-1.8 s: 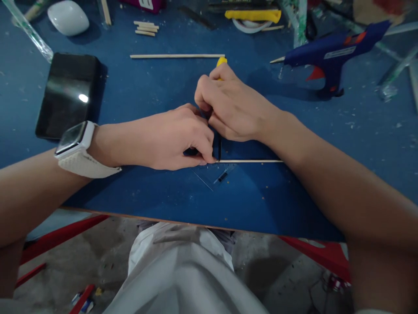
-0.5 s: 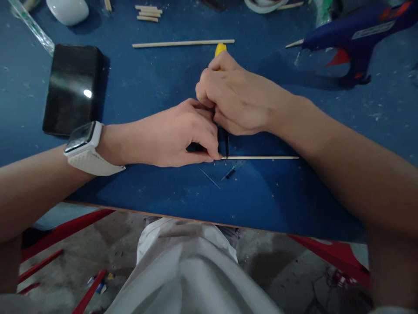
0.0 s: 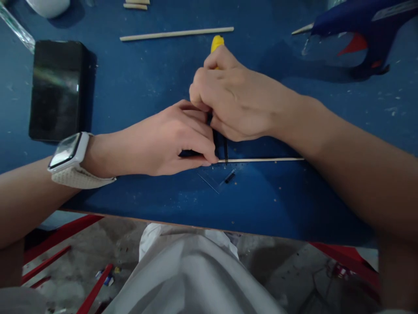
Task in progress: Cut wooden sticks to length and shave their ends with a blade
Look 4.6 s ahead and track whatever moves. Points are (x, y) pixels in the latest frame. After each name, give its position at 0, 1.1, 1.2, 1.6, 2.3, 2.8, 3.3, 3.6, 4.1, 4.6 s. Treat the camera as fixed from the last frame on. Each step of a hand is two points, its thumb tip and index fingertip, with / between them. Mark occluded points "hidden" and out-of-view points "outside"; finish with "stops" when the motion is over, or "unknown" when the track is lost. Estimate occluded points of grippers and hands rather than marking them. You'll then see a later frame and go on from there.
yellow utility knife: (221, 99) (228, 96) (227, 96) (227, 95) (227, 95) (228, 94) (227, 93) (227, 97) stops
right hand: (197, 99)/(210, 112) (219, 98)/(214, 104) (217, 100)/(214, 109) (216, 99)/(209, 108) (214, 97)/(199, 105) (219, 98)/(209, 99) (216, 101)/(202, 100) (214, 103)/(206, 106) (216, 102)/(209, 101) (211, 104)/(207, 106)

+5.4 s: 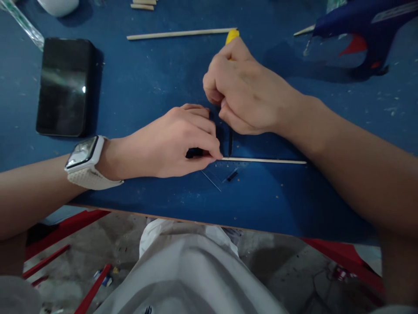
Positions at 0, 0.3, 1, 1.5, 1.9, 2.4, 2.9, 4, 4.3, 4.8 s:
thin wooden stick: (251, 160) (251, 159) (251, 160) (252, 159) (252, 159) (252, 159) (252, 160) (251, 157) (248, 155) (233, 147)
yellow utility knife: (231, 95) (230, 91) (229, 96) (229, 95) (229, 96) (229, 96) (231, 95) (265, 71) (291, 158) (255, 210)
clear plastic triangle ruler: (223, 177) (223, 177) (223, 177) (223, 177) (223, 177) (223, 177) (223, 177) (223, 177) (223, 177) (209, 190)
left hand: (216, 151)/(216, 168) (215, 151)/(215, 166) (217, 154)/(217, 167) (218, 153)/(216, 166) (218, 152)/(217, 166) (219, 152)/(217, 166) (217, 153)/(218, 166) (218, 149)/(209, 161) (221, 147)/(216, 152) (209, 120)/(211, 128)
right hand: (219, 104)/(211, 109) (217, 103)/(221, 88) (217, 99)/(203, 103) (217, 103)/(199, 101) (216, 106)/(201, 108) (218, 100)/(196, 101) (211, 101)/(202, 108) (244, 68)/(246, 67) (257, 184)/(250, 149) (215, 211)/(202, 202)

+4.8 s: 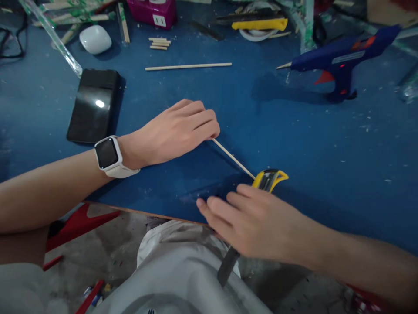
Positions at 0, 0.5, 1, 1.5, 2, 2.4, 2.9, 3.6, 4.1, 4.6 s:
thin wooden stick: (230, 155) (238, 154) (233, 177) (227, 186) (223, 186) stops
yellow utility knife: (251, 214) (319, 169) (272, 147) (266, 145) (261, 147) (260, 150) (257, 152) (265, 151) (268, 149) (268, 149)
clear plastic triangle ruler: (209, 194) (249, 124) (247, 119) stops
left hand: (210, 132)/(211, 138) (215, 135)/(213, 138) (212, 145)/(215, 153) (212, 151)/(214, 165) (218, 149)/(214, 165) (218, 157)/(213, 165) (220, 151)/(214, 163) (219, 154)/(213, 166) (226, 156)/(213, 166) (218, 157)/(214, 168)
right hand: (213, 214)/(202, 206) (223, 197)/(222, 180) (246, 150)/(241, 148) (236, 153)/(229, 154) (232, 155)/(220, 161) (231, 155)/(222, 161) (223, 157)/(214, 162) (235, 153)/(228, 162) (238, 156)/(233, 162) (236, 157)/(232, 160)

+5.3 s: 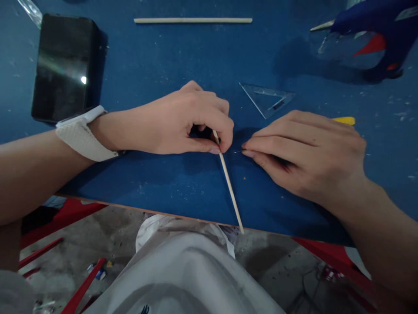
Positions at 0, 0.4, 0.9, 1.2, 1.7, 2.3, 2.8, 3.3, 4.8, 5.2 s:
right hand: (246, 145)/(242, 151) (246, 145)/(240, 153) (239, 146)/(235, 153) (246, 140)/(239, 148) (245, 142)/(234, 151) (246, 144)/(239, 153) (244, 145)/(232, 154) (245, 145)/(234, 150) (245, 143)/(233, 154) (244, 146)/(232, 156)

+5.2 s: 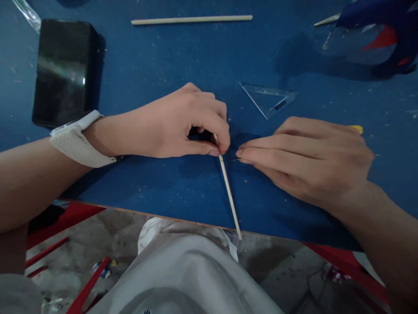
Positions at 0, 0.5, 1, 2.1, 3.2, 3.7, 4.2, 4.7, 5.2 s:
yellow utility knife: (294, 145) (296, 144) (291, 144) (300, 143) (297, 144) (295, 142) (293, 145) (294, 146) (305, 146)
right hand: (245, 147)/(233, 158) (245, 146)/(232, 154) (242, 149)/(230, 157) (246, 146)/(239, 153) (244, 148)/(238, 155) (243, 148)/(237, 153) (239, 148)/(229, 154) (240, 148)/(235, 157) (248, 142)/(247, 157)

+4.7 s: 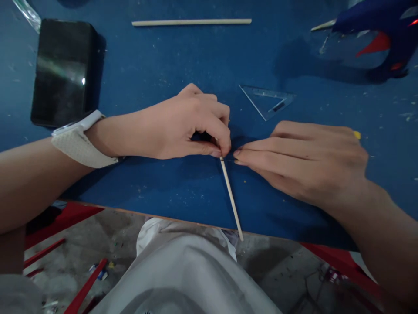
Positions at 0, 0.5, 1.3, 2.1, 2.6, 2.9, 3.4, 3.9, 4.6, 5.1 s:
yellow utility knife: (292, 147) (302, 147) (298, 145) (294, 143) (286, 144) (300, 141) (292, 144) (295, 144) (290, 146) (291, 145)
right hand: (239, 149)/(234, 158) (247, 143)/(246, 158) (244, 147)/(242, 156) (247, 148)/(241, 156) (237, 151)/(233, 161) (245, 147)/(249, 160) (239, 149)/(237, 158) (242, 148)/(237, 157) (237, 150)/(232, 157) (239, 149)/(233, 155)

